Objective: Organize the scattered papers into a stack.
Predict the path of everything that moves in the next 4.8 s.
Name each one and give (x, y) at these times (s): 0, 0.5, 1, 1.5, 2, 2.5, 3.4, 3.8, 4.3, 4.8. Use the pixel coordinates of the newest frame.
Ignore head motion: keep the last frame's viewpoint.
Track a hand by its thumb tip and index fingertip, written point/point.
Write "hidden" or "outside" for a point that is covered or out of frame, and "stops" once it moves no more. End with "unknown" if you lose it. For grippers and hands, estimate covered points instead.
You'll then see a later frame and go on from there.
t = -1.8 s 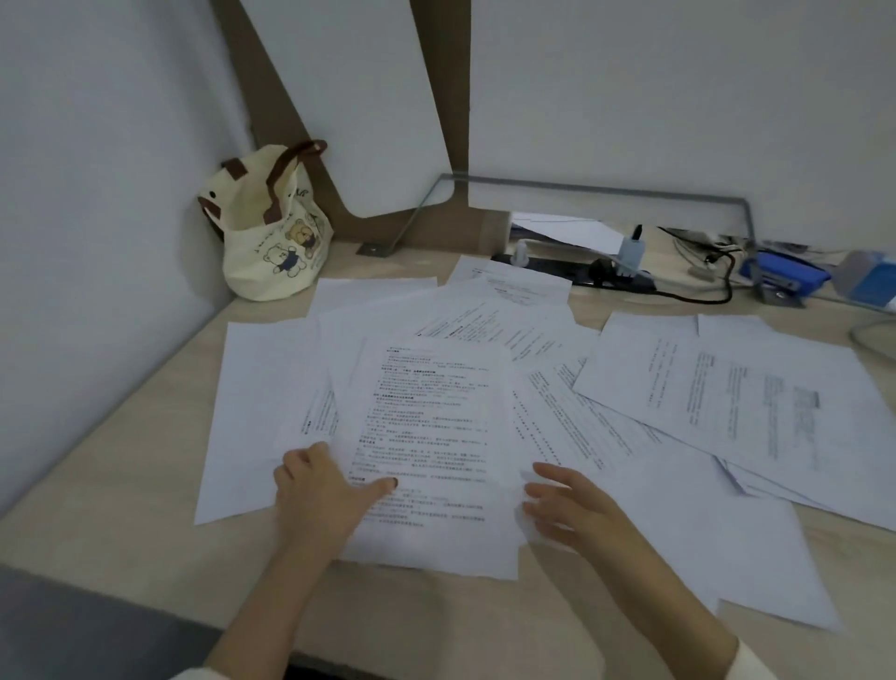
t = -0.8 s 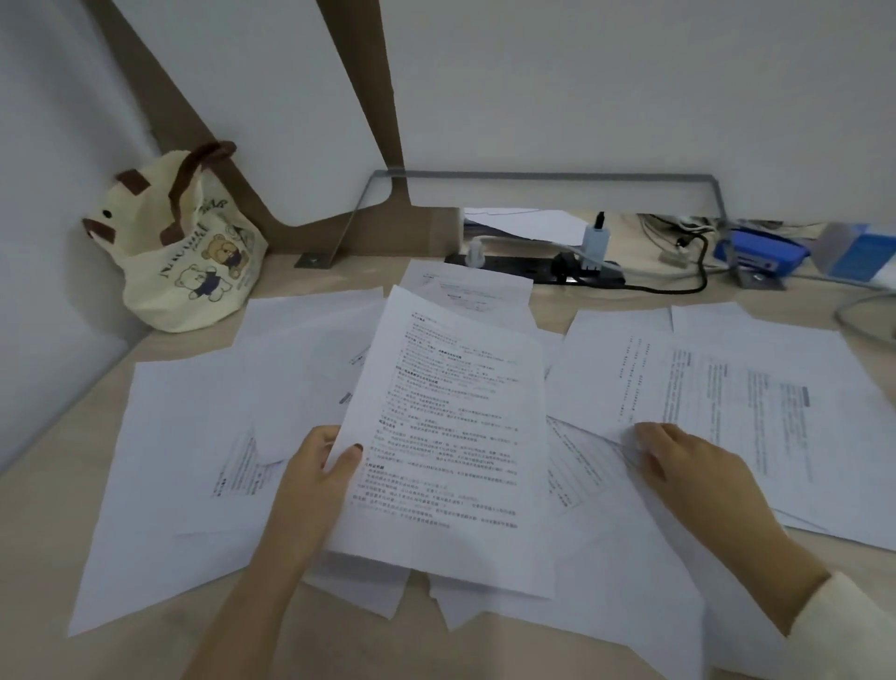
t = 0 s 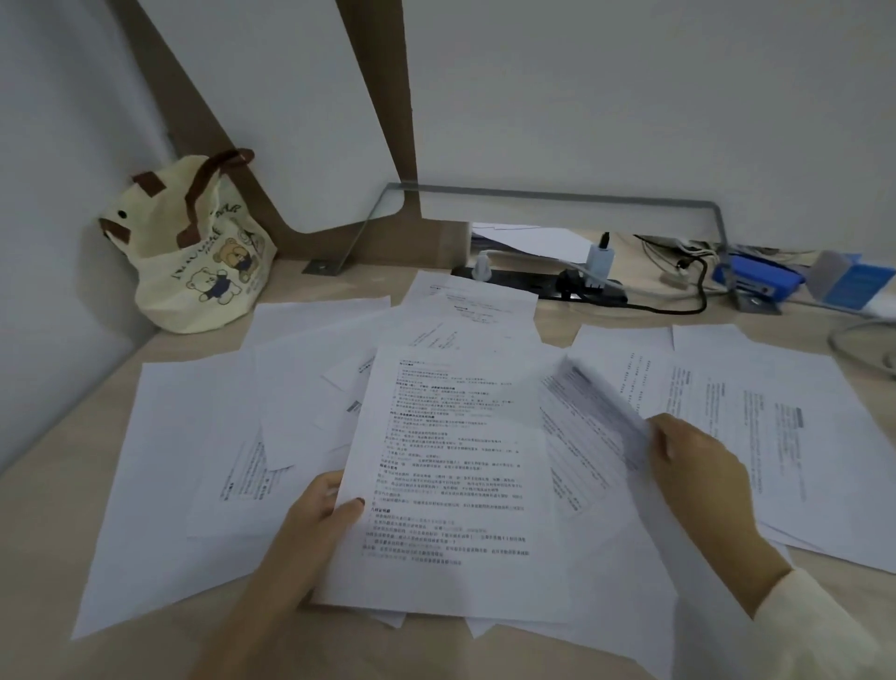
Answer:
densely printed sheet: (451, 474) (424, 413) (397, 352) (380, 353) (281, 342) hidden hidden hidden hidden hidden
sheet with boxed text: (672, 414) (452, 479) (428, 490) (423, 496) (361, 483) (287, 531) hidden hidden hidden hidden
sheet with boxed text: (581, 456) (581, 456) (583, 453) (557, 426) (446, 222) (377, 487) (336, 487) (339, 487) (362, 536) hidden
densely printed sheet: (454, 355) (454, 355) (454, 355) (454, 355) (454, 355) (454, 355) (483, 393) (488, 373) (455, 391) (420, 476)
left hand: (360, 497)/(365, 477) (331, 457)/(369, 480) (347, 494)/(348, 465) (339, 503)/(344, 472) (272, 493)/(280, 458) (285, 469)/(297, 458) (260, 498)/(249, 457) (265, 502)/(253, 459) (334, 513)/(316, 472) (337, 511)/(332, 469)
right hand: (665, 446)/(661, 457) (549, 499)/(544, 513) (609, 499)/(613, 451) (550, 484)/(544, 481) (597, 232)/(573, 252) (454, 397)/(451, 423) (490, 381)/(536, 354) (536, 325)/(539, 324) (543, 379)/(548, 397) (532, 440)/(533, 420)

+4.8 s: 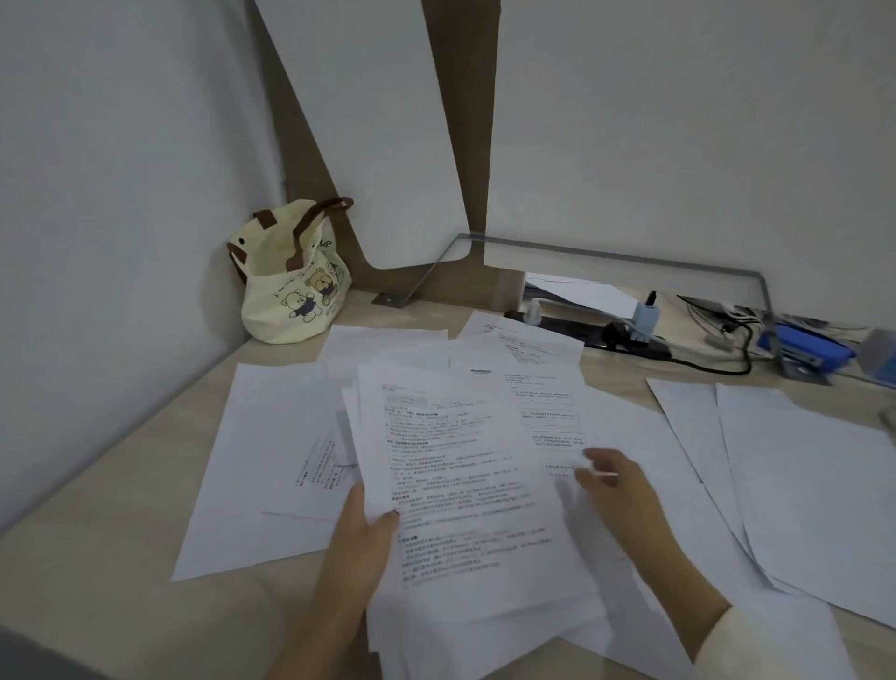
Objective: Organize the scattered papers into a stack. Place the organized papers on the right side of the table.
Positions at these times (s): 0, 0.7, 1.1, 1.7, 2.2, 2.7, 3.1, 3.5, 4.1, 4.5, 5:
densely printed sheet: (469, 491) (420, 488) (432, 496) hidden hidden hidden hidden hidden hidden hidden hidden
sheet with boxed text: (546, 414) (541, 407) (540, 272) (442, 497) (561, 365) (612, 410) (629, 414) (645, 418) (722, 608) (605, 586) (607, 575)
small bunch of printed sheets: (805, 491) (805, 491) (805, 491) (805, 491) (805, 491) (805, 491) (805, 491) (805, 491) (805, 491) outside (759, 451)
left hand: (399, 506)/(396, 469) (365, 507)/(364, 467) (369, 510)/(360, 471) (379, 498)/(367, 459) (474, 389)/(471, 344) (526, 433)/(525, 389) (523, 467)/(532, 417) (549, 456)/(555, 425) (620, 558)/(618, 536) (524, 553)/(520, 525) (523, 548)/(516, 498)
right hand: (577, 468)/(578, 452) (607, 422)/(596, 418) (634, 330)/(618, 330) (525, 475)/(521, 459) (661, 387)/(653, 344) (687, 447)/(672, 413) (688, 510)/(673, 467) (724, 505)/(708, 466) (854, 647)/(813, 622) (749, 569)/(780, 533) (832, 484)/(791, 454)

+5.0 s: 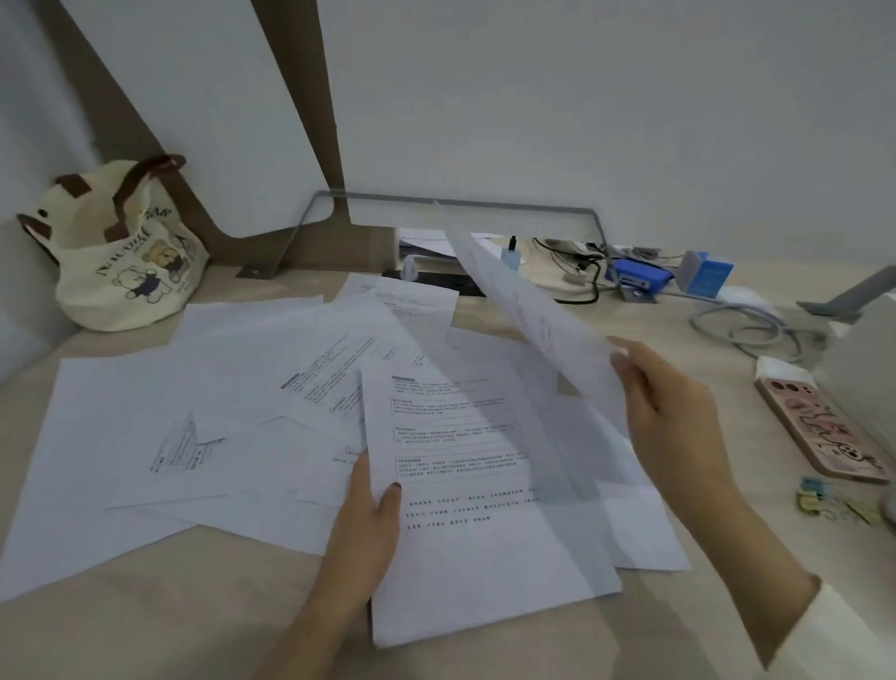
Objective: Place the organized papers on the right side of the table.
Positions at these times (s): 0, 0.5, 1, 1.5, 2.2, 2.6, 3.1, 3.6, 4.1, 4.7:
sheet with boxed text: (476, 484) (412, 615) (403, 610) hidden hidden hidden hidden hidden hidden hidden
small bunch of printed sheets: (546, 329) (482, 464) (481, 469) (465, 489) (466, 494) (478, 494) (480, 499) (481, 507) hidden hidden
sheet with boxed text: (637, 512) (637, 512) (637, 512) (637, 512) (637, 512) (637, 512) (608, 453) (729, 323) (466, 532) (485, 510)
left hand: (397, 477)/(389, 435) (395, 452)/(400, 435) (364, 442)/(379, 423) (407, 470)/(384, 436) (399, 482)/(364, 434) (406, 487)/(388, 438) (399, 487)/(386, 442) (392, 494)/(386, 441) (392, 469)/(410, 488) (401, 477)/(407, 441)
right hand: (620, 358)/(595, 342) (609, 492)/(596, 470) (594, 527)/(601, 480) (599, 543)/(567, 508) (615, 503)/(608, 486) (668, 505)/(669, 484) (677, 487)/(651, 477) (774, 436)/(752, 430) (606, 575)/(554, 571) (591, 515)/(594, 467)

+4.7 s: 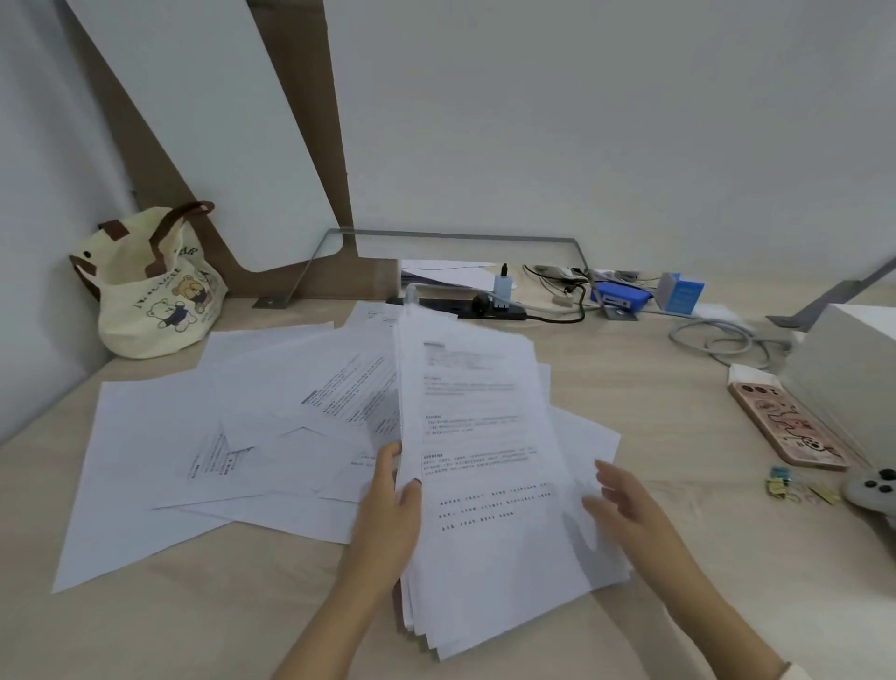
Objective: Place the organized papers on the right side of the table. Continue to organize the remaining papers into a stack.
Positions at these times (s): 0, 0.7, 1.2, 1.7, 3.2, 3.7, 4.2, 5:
sheet with boxed text: (490, 484) (554, 404) (556, 400) (559, 407) (663, 494) (679, 477) stops
sheet with boxed text: (350, 390) (350, 390) (350, 390) (350, 390) (350, 390) (350, 390) (382, 403) (442, 465)
sheet with boxed text: (588, 449) (588, 449) (588, 449) (588, 449) (588, 449) (588, 449) (516, 475) (459, 564)
left hand: (416, 469)/(421, 436) (474, 405)/(459, 357) (476, 387)/(456, 342) (461, 234)/(468, 272) (631, 501)/(608, 464) (524, 449)/(465, 406) (444, 502)/(434, 480) (321, 528)/(361, 478)
right hand: (582, 498)/(584, 458) (637, 431)/(620, 399) (635, 455)/(615, 424) (640, 443)/(618, 414) (781, 564)/(789, 534) (673, 497)/(668, 464) (525, 435)/(534, 405) (510, 428)/(513, 446)

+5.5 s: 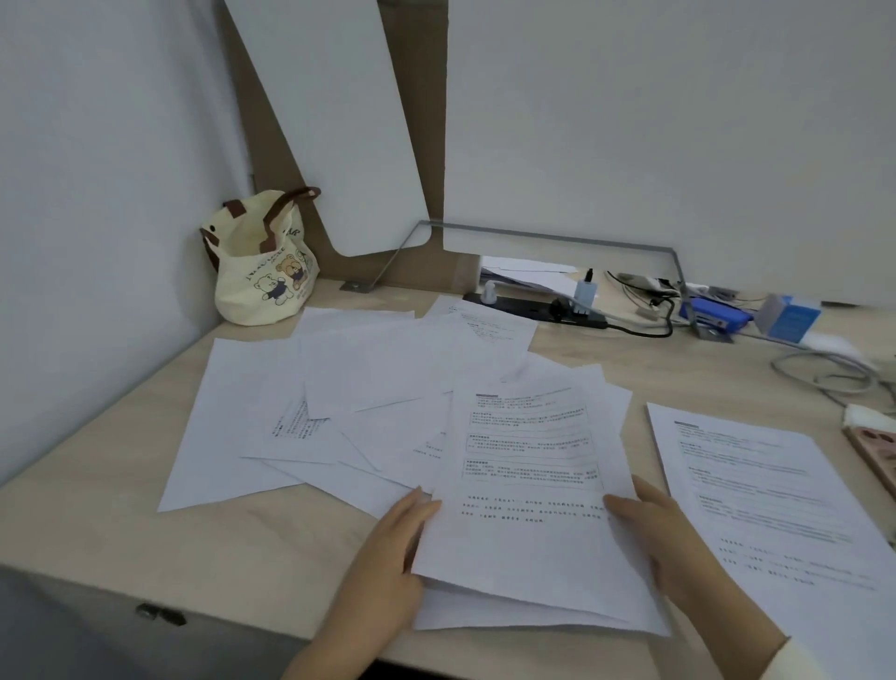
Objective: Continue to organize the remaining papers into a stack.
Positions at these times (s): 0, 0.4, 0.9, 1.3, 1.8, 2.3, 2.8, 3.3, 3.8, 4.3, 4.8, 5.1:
sheet with boxed text: (532, 484) (642, 452) (560, 449) (556, 450) (558, 450) (557, 451) (573, 497) (580, 419) (581, 411) (607, 395) stops
sheet with boxed text: (483, 610) (538, 568) (471, 550) (477, 520) (475, 519) (472, 516) (475, 519) hidden hidden hidden hidden hidden
pair of densely printed sheets: (385, 365) (385, 365) (385, 365) (392, 359) (401, 360) (434, 304) (467, 309) (443, 434) (447, 409) (463, 407) (499, 433) (489, 501)
left hand: (407, 563)/(452, 497) (438, 538)/(440, 489) (447, 430)/(422, 384) (445, 426)/(412, 394) (409, 400)/(408, 394) (376, 349)/(379, 344) (407, 340)/(409, 332) (392, 456)/(394, 443) (438, 438)/(448, 431) (548, 447)/(535, 425) (514, 393)/(511, 405) (481, 433)/(448, 390)
right hand: (606, 506)/(589, 483) (727, 499)/(714, 472) (634, 466)/(619, 445) (618, 454)/(608, 440) (623, 465)/(611, 455) (621, 467)/(608, 455) (614, 464)/(614, 453) (614, 468)/(594, 448) (605, 446)/(592, 454) (596, 421)/(565, 441) (594, 455)/(582, 454) (602, 461)/(591, 467)

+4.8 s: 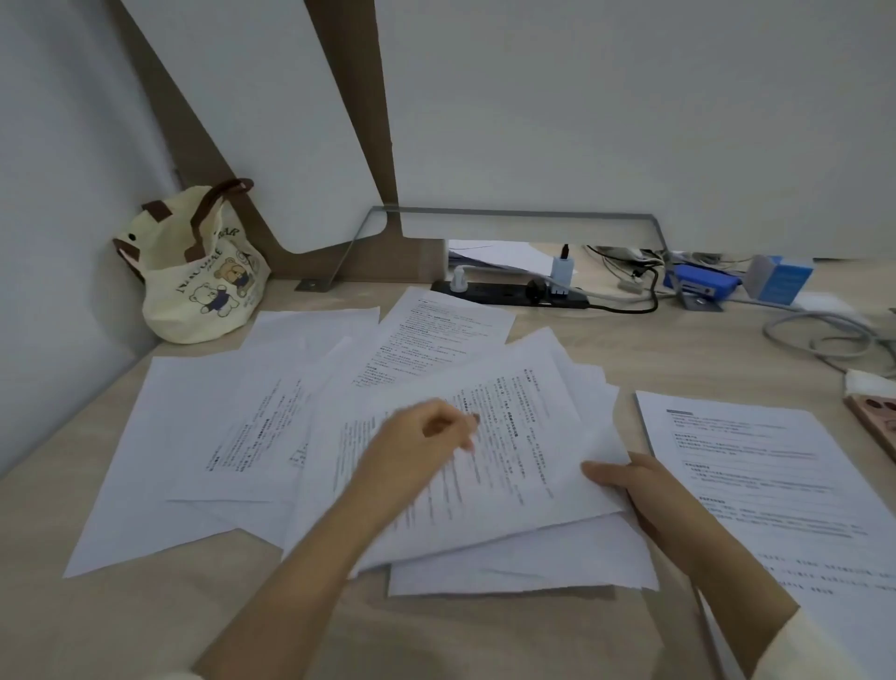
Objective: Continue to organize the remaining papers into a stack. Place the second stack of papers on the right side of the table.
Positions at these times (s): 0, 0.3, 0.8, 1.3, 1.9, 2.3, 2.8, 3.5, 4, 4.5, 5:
sheet with boxed text: (546, 561) (546, 561) (560, 395) (563, 390) hidden hidden hidden hidden hidden hidden hidden
pair of densely printed sheets: (469, 456) (464, 538) (452, 540) (483, 523) (519, 347) (484, 391) (499, 403) (822, 525) (800, 544) (743, 501) (743, 501)
left hand: (481, 412)/(479, 424) (451, 454)/(414, 402) (397, 437)/(388, 432) (428, 437)/(428, 416) (378, 360)/(371, 319) (378, 421)/(368, 394) (417, 439)/(416, 415) (724, 531)/(707, 480) outside/(727, 529) (726, 612)/(671, 504) (342, 452)/(298, 414)
right hand: (580, 467)/(567, 464) (589, 473)/(578, 480) (589, 441)/(563, 457) (553, 503)/(560, 453) (600, 393)/(593, 349) (571, 406)/(560, 378) (604, 484)/(586, 467) outside outside (838, 561)/(868, 520) (512, 425)/(518, 403)

